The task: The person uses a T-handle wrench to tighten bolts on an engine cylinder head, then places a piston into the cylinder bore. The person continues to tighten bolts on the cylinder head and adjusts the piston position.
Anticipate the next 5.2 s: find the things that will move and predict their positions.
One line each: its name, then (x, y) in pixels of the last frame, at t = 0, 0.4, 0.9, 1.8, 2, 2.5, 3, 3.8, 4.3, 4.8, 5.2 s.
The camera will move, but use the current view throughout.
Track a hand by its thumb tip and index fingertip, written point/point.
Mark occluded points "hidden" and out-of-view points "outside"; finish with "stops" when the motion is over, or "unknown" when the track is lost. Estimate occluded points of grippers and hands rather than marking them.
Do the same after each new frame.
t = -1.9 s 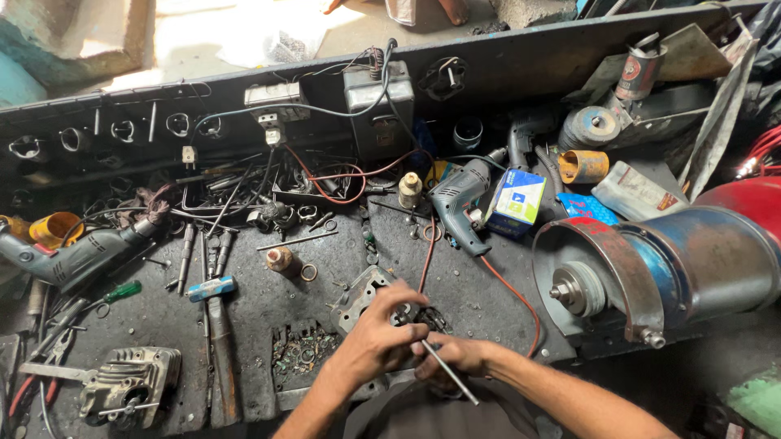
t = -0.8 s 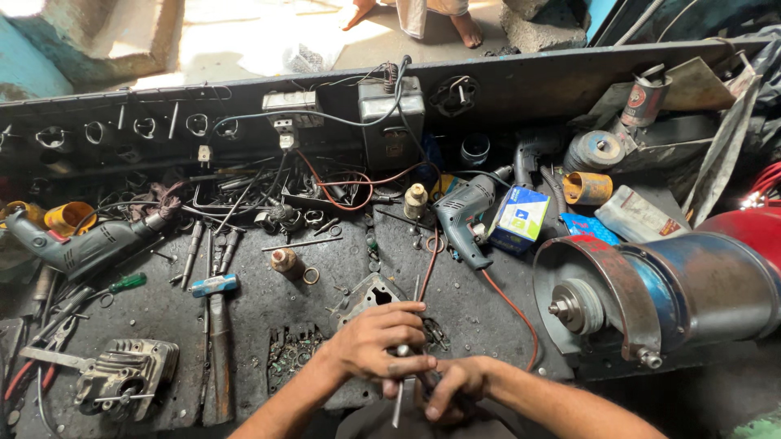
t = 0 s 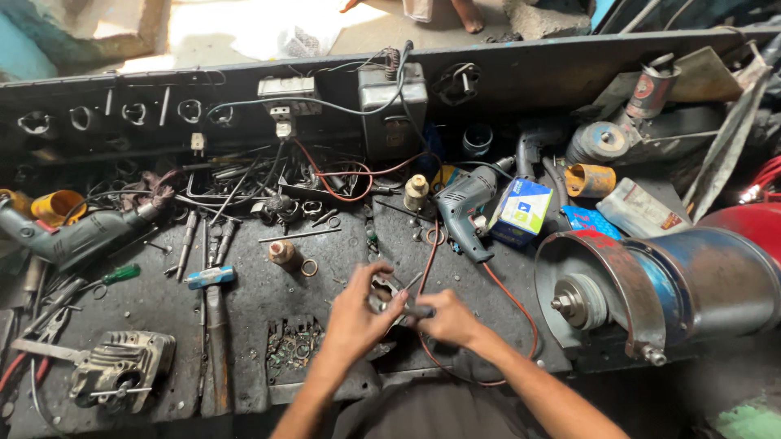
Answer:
steel T-handle wrench: (405, 306) (403, 350) (411, 295) (403, 273) (404, 265) (394, 333) (341, 306) (374, 342) (375, 340) (386, 317) (379, 315)
blue striped cloth: (445, 391) (444, 389) (457, 283) hidden hidden hidden (450, 309) stops
small steel cutter head: hidden hidden hidden hidden hidden hidden (365, 299) (401, 350) (404, 352) (418, 332) (409, 326)
left hand: (405, 294)/(387, 268) (405, 375)/(420, 344) (404, 281)/(394, 279) (407, 279)/(404, 267) (389, 248)/(387, 252) (406, 338)/(396, 330) (321, 290)/(324, 302) (368, 309)/(351, 332) (363, 301)/(358, 323) (359, 269)/(374, 299) (352, 273)/(369, 300)
right hand: (414, 323)/(419, 317) (431, 383)/(403, 383) (416, 294)/(418, 295) (405, 291)/(403, 290) (421, 255)/(416, 261) (417, 328)/(400, 305) (447, 332)/(438, 297) (406, 372)/(399, 344) (405, 371)/(408, 343) (427, 325)/(414, 348) (414, 322)/(405, 336)

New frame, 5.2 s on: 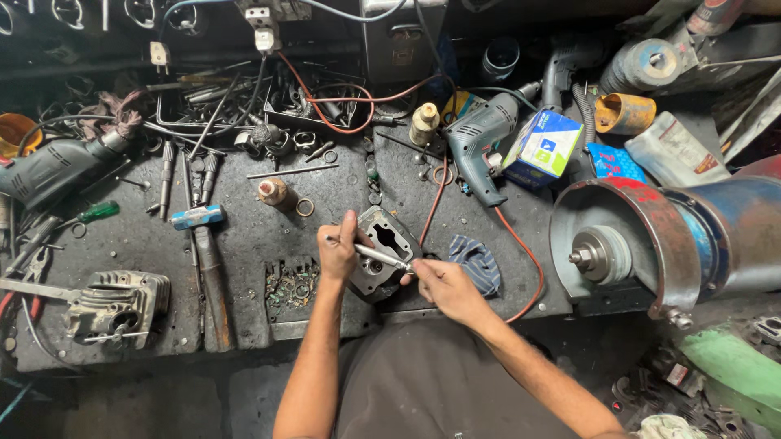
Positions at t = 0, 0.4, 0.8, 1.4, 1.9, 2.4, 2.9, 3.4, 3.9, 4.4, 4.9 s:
steel T-handle wrench: (379, 256) (372, 265) (371, 265) (369, 263) (367, 261) (368, 264) (344, 256) (316, 254) (331, 224) (337, 227) (382, 252)
small steel cutter head: (410, 267) (402, 277) (403, 277) (401, 274) (399, 271) (419, 282) (441, 210) (425, 192) stops
small blue cutter head: (465, 188) (465, 188) (465, 188) (465, 188) (465, 188) (465, 188) (465, 188) (465, 188) (465, 188) (449, 214) (442, 213)
left hand: (351, 212)/(369, 240) (347, 221)/(361, 245) (345, 222)/(359, 247) (341, 219)/(356, 243) (339, 218)/(353, 241) (343, 221)/(354, 243) (311, 219)/(331, 237) (273, 237)/(317, 243) (306, 229)/(332, 220) (315, 234)/(336, 224) (388, 262)/(384, 241)
right hand: (416, 264)/(405, 277) (407, 279)/(404, 280) (403, 292)/(404, 274) (401, 284)/(398, 271) (403, 282)/(402, 263) (398, 287)/(404, 270) (425, 214)/(426, 201) (453, 211)/(475, 183) (454, 210)/(470, 192) (448, 218)/(450, 202) (448, 210)/(451, 206)

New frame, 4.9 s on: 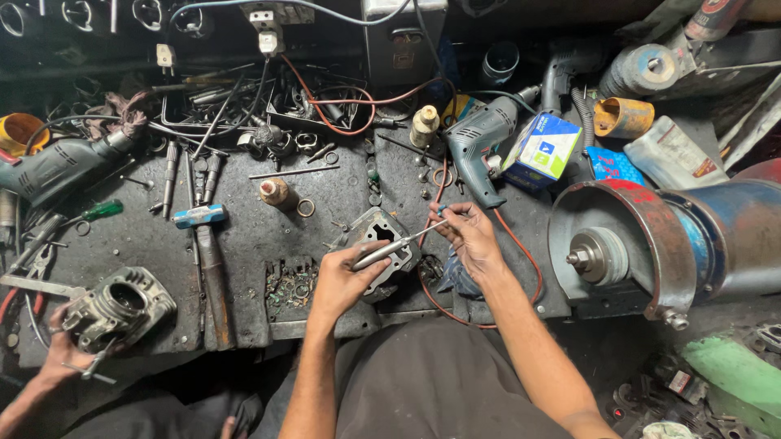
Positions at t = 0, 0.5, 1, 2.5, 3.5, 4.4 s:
steel T-handle wrench: (382, 252) (379, 253) (377, 263) (387, 267) stops
small blue cutter head: (442, 213) (430, 233) (411, 261) (421, 266) stops
left hand: (387, 263)/(384, 241) (383, 259)/(380, 245) (342, 231)/(376, 256) (356, 232)/(384, 260) (352, 230)/(380, 256) (354, 226)/(381, 252)
right hand: (448, 212)/(451, 209) (432, 238)/(429, 221) (420, 269)/(412, 252) (426, 276)/(424, 258) (431, 249)/(409, 257) (436, 241)/(409, 248)

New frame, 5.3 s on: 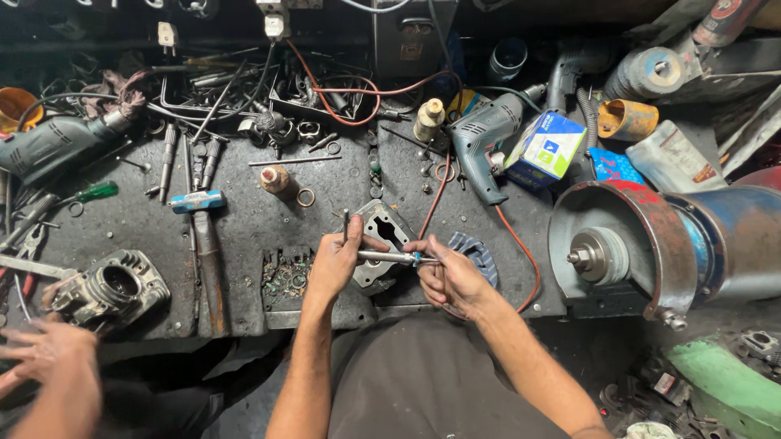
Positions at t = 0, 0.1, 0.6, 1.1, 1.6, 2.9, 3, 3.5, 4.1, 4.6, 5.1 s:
steel T-handle wrench: (384, 256) (384, 257) (382, 256) (384, 255) (383, 254) (396, 277) (397, 277) (384, 265) (387, 267) (372, 239) (493, 219)
small blue cutter head: (416, 259) (416, 259) (414, 257) (414, 258) (416, 253) (423, 286) (426, 286) (411, 271) (414, 273) (404, 229) (489, 191)
left hand: (357, 219)/(382, 247) (356, 219)/(382, 248) (357, 218)/(381, 247) (355, 217)/(382, 245) (354, 215)/(383, 242) (386, 238)/(395, 265) (389, 237)/(398, 266) (366, 226)/(386, 256) (366, 226)/(386, 257) (343, 217)/(375, 230) (387, 248)/(382, 222)
right hand: (433, 237)/(406, 244) (434, 238)/(410, 242) (438, 236)/(413, 241) (441, 235)/(414, 242) (424, 259)/(419, 261) (427, 253)/(422, 264) (420, 264)/(418, 259) (416, 281)/(413, 268) (420, 281)/(413, 268) (459, 234)/(444, 218) (486, 231)/(476, 200)

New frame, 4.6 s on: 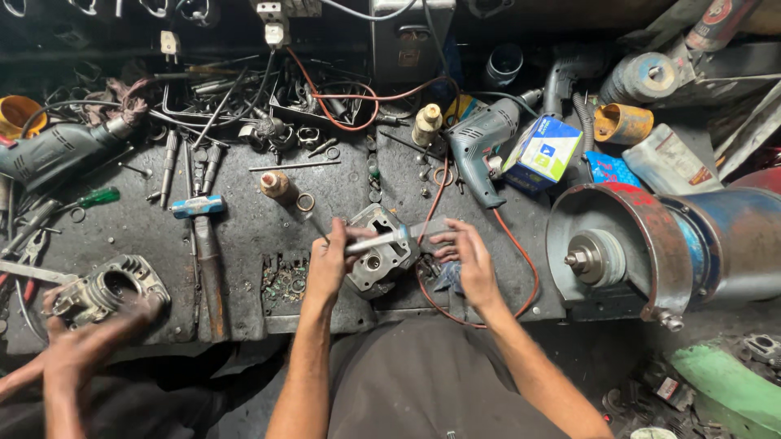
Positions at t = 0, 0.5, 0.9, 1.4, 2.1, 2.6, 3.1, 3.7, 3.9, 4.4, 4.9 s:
steel T-handle wrench: (371, 243) (491, 222) (478, 254) (470, 267) (453, 281) (417, 258) (407, 253) (418, 256) (420, 258) (394, 240) (419, 254)
grey aluminium cylinder head: (379, 250) (380, 249) (380, 251) (378, 251) (388, 221) (394, 226) (401, 227) (401, 227) (400, 225) stops
small blue cutter head: (403, 233) (487, 195) (464, 231) (455, 242) (432, 259) (403, 242) (393, 237) (405, 245) (408, 249) (394, 239) (404, 244)
left hand: (343, 222)/(374, 234) (386, 252)/(381, 226) (382, 255)/(367, 208) (373, 254)/(368, 214) (372, 199)/(364, 187) (385, 198)/(385, 184) (390, 197)/(387, 189) (397, 202)/(393, 195) (397, 205)/(392, 197) stops
right hand: (458, 237)/(442, 222) (484, 234)/(474, 203) (473, 267)/(464, 243) (461, 279)/(457, 256) (449, 289)/(448, 263) (412, 262)/(414, 245) (420, 269)/(405, 252) (423, 266)/(426, 257) (425, 279)/(426, 267) (425, 248)/(419, 205) (436, 284)/(418, 258)

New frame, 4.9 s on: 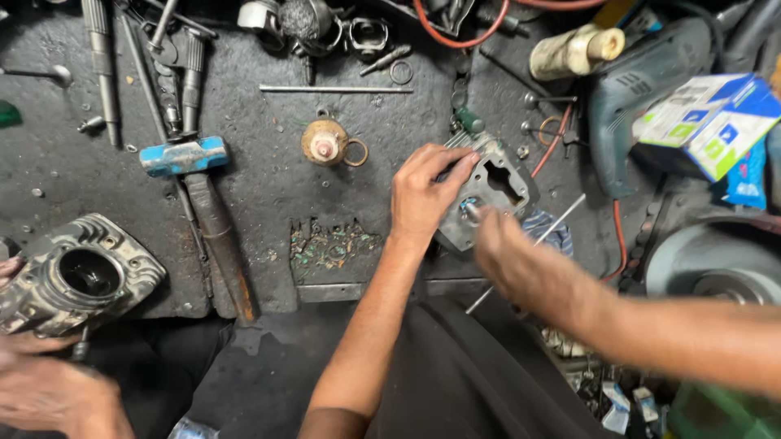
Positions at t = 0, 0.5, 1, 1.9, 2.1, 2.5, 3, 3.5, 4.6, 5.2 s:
steel T-handle wrench: (494, 232) (496, 233) (482, 223) (488, 227) (486, 233) (491, 240) (481, 228) (490, 232) (495, 235) (477, 238)
left hand: (471, 158)/(465, 150) (474, 166)/(468, 157) (464, 155)/(457, 145) (465, 156)/(458, 149) (467, 161)/(461, 153) (468, 166)/(463, 157) (465, 156)/(459, 147) (467, 158)/(460, 150) (462, 156)/(453, 151) (464, 172)/(454, 166)
right hand: (509, 269)/(489, 233) (480, 256)/(483, 242) (502, 264)/(493, 242) (516, 281)/(494, 242) (483, 262)/(482, 236) (480, 254)/(478, 238) (484, 263)/(482, 230) (472, 246)/(476, 214) (549, 245)/(554, 212) (470, 269)/(473, 249)

